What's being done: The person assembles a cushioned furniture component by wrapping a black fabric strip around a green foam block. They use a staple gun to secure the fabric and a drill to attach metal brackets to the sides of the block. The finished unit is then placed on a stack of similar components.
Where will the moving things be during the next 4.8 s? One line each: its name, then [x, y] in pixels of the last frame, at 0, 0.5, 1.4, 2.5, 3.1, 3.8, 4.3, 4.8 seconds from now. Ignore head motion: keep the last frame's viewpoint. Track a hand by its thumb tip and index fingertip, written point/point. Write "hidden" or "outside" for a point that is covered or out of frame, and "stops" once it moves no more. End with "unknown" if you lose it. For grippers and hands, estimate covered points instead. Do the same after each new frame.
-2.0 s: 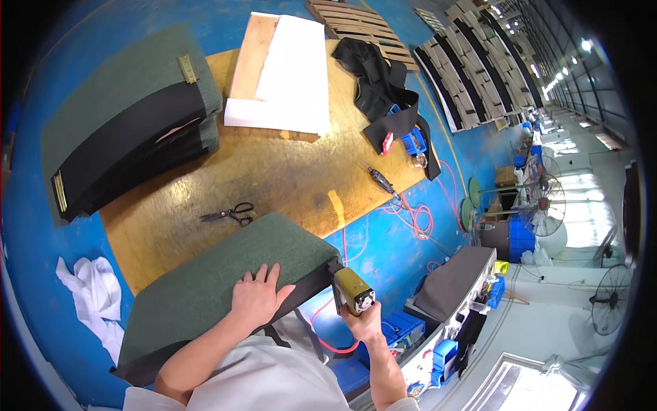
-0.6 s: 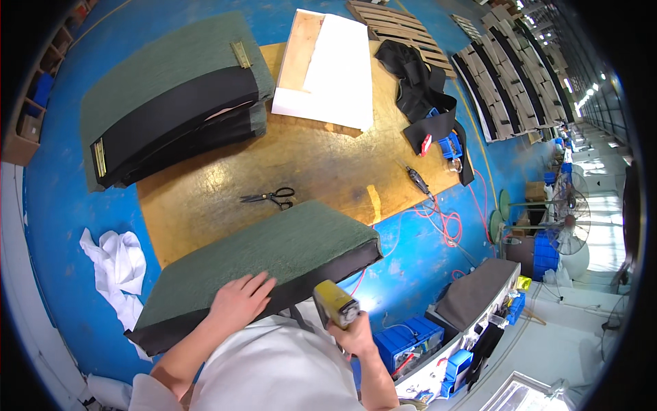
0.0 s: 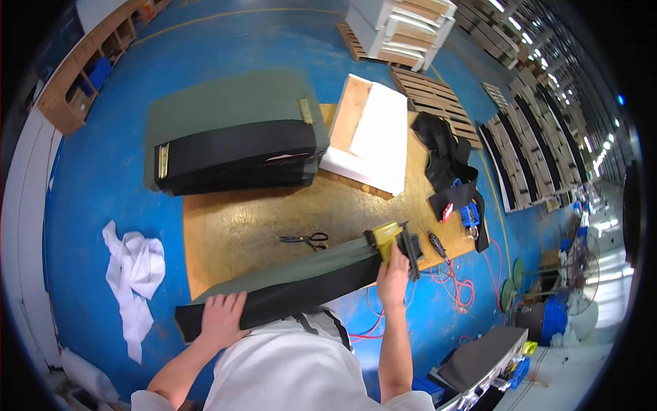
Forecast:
green upholstered panel with black fabric strip: [298, 285] [285, 288] [286, 289] [316, 282] [315, 281] [310, 281] [317, 284] [354, 265]
yellow pneumatic staple gun: [392, 245] [395, 238] [384, 248] [404, 263] [377, 289] [341, 307] [369, 312] [416, 269]
left hand: [248, 332]/[241, 295] [192, 327]/[185, 317] [198, 322]/[194, 320] [338, 285]/[327, 284] [321, 288]/[296, 285] [306, 293]/[290, 289] [207, 318]/[206, 309] [295, 315]/[285, 309]
right hand: [384, 266]/[395, 243] [393, 260]/[402, 237] [298, 294]/[295, 284] [392, 283]/[405, 271] [370, 314]/[371, 313] [338, 333]/[342, 321] [355, 333]/[356, 330] [402, 282]/[403, 284]

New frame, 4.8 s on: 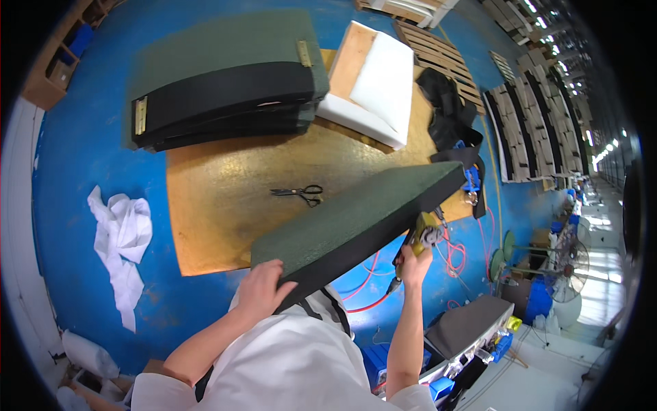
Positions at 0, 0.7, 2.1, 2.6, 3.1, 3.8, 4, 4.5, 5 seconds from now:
green upholstered panel with black fabric strip: [354, 226] [367, 222] [350, 224] [348, 224] [352, 215] [395, 208] [396, 208] [366, 237] [354, 224]
yellow pneumatic staple gun: [422, 234] [389, 256] [309, 311] [301, 321] [367, 288] [400, 255] [401, 226] [424, 204] [424, 204]
left hand: [289, 281]/[277, 275] [291, 280]/[274, 269] [278, 296]/[292, 268] [271, 301]/[290, 273] [272, 285]/[278, 256] [371, 244]/[379, 201] [373, 249]/[380, 208] [355, 291]/[353, 255] [299, 289]/[270, 259]
right hand: [404, 246]/[405, 248] [381, 280]/[381, 283] [316, 330]/[315, 309] [308, 339]/[304, 308] [354, 313]/[355, 298] [390, 264]/[391, 262] [396, 239]/[400, 235] [417, 196]/[408, 192] [446, 155]/[440, 157]

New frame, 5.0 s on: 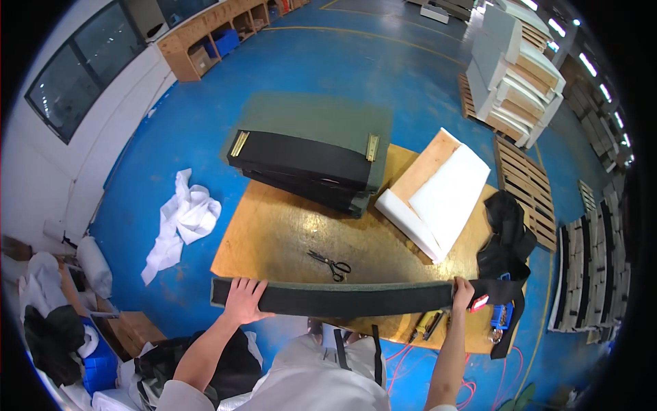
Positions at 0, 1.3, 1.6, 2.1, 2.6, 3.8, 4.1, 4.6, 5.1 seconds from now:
green upholstered panel with black fabric strip: [339, 298] [337, 310] [328, 307] [301, 326] [293, 330] [255, 281] [256, 302] [305, 292] [327, 284]
black scissors: [332, 264] [332, 264] [332, 264] [332, 264] [339, 257] [407, 353] [440, 317] [443, 279] [443, 279]
left hand: [272, 316]/[265, 284] [284, 335]/[277, 304] [301, 337]/[294, 307] [252, 355]/[242, 331] [250, 361]/[238, 333] [208, 309]/[207, 306] [218, 335]/[222, 336] [299, 343]/[315, 336] [382, 333]/[380, 311]
right hand: [459, 279]/[453, 279] [453, 299]/[459, 290] [474, 295]/[467, 281] [363, 273]/[362, 269] [346, 271]/[346, 266] [405, 358]/[411, 350] [439, 319]/[442, 311] [454, 327]/[460, 320] [444, 337]/[454, 328]

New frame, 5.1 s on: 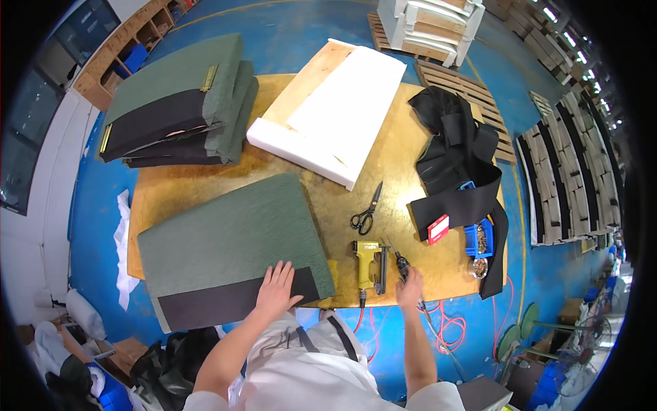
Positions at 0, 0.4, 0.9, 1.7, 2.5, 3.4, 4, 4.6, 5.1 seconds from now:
black pneumatic drill driver: [404, 269] [411, 276] [411, 276] [411, 276] [406, 274] [371, 285] [335, 258] [330, 256] [345, 294]
left hand: [303, 295]/[291, 268] [319, 282]/[309, 244] [323, 283]/[306, 249] [322, 267]/[299, 238] [316, 262]/[298, 232] [316, 277]/[302, 243] [322, 274]/[311, 248] [318, 286]/[319, 266] [320, 290]/[322, 270]
right hand: [399, 283]/[408, 270] [367, 292]/[371, 285] [360, 277]/[375, 262] [359, 280]/[372, 261] [402, 283]/[407, 279] [379, 276]/[366, 279] [326, 268]/[329, 239] [315, 263]/[334, 244] [334, 301]/[345, 273]

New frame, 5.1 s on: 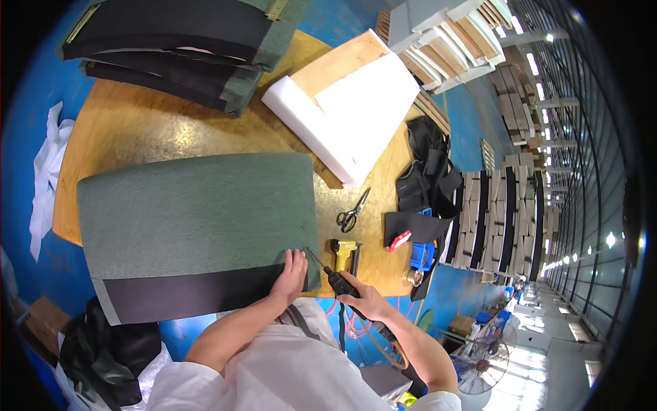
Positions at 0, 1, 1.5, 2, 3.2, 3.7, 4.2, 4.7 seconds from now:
black pneumatic drill driver: [351, 294] [349, 299] [348, 296] [343, 288] [333, 325] [322, 306] [183, 311] [139, 302]
left hand: [299, 279]/[302, 259] [297, 281]/[301, 263] [298, 282]/[302, 264] [297, 283]/[300, 265] [308, 313]/[318, 301] [298, 326]/[286, 304] [155, 317]/[136, 301] [155, 305]/[129, 282]
right hand: [339, 299]/[343, 272] [339, 305]/[340, 278] [340, 306]/[341, 278] [338, 301]/[335, 272] [327, 324]/[317, 300] [329, 318]/[315, 277] [194, 316]/[196, 284] [152, 311]/[149, 281]

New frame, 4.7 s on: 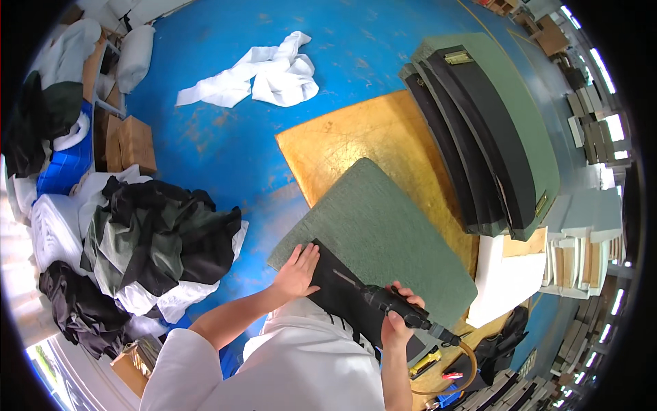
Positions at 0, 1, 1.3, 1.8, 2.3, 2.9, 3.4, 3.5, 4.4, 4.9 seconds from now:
black pneumatic drill driver: [398, 306] [383, 303] [385, 308] [381, 304] [380, 297] [377, 296] [363, 288] [358, 288] [329, 309] [352, 305]
left hand: [318, 286]/[317, 252] [303, 286]/[300, 253] [307, 278]/[302, 244] [310, 275]/[311, 243] [314, 290]/[318, 260] [320, 290]/[322, 260] [314, 291]/[318, 266] [307, 294]/[313, 270] [295, 295]/[303, 279] [296, 279]/[302, 267]
right hand: [391, 315]/[410, 299] [365, 306]/[383, 291] [366, 311]/[385, 297] [362, 307]/[382, 292] [363, 300]/[382, 285] [361, 297]/[380, 282] [342, 287]/[350, 275] [339, 287]/[346, 276] [317, 311]/[317, 299] [337, 309]/[343, 291]

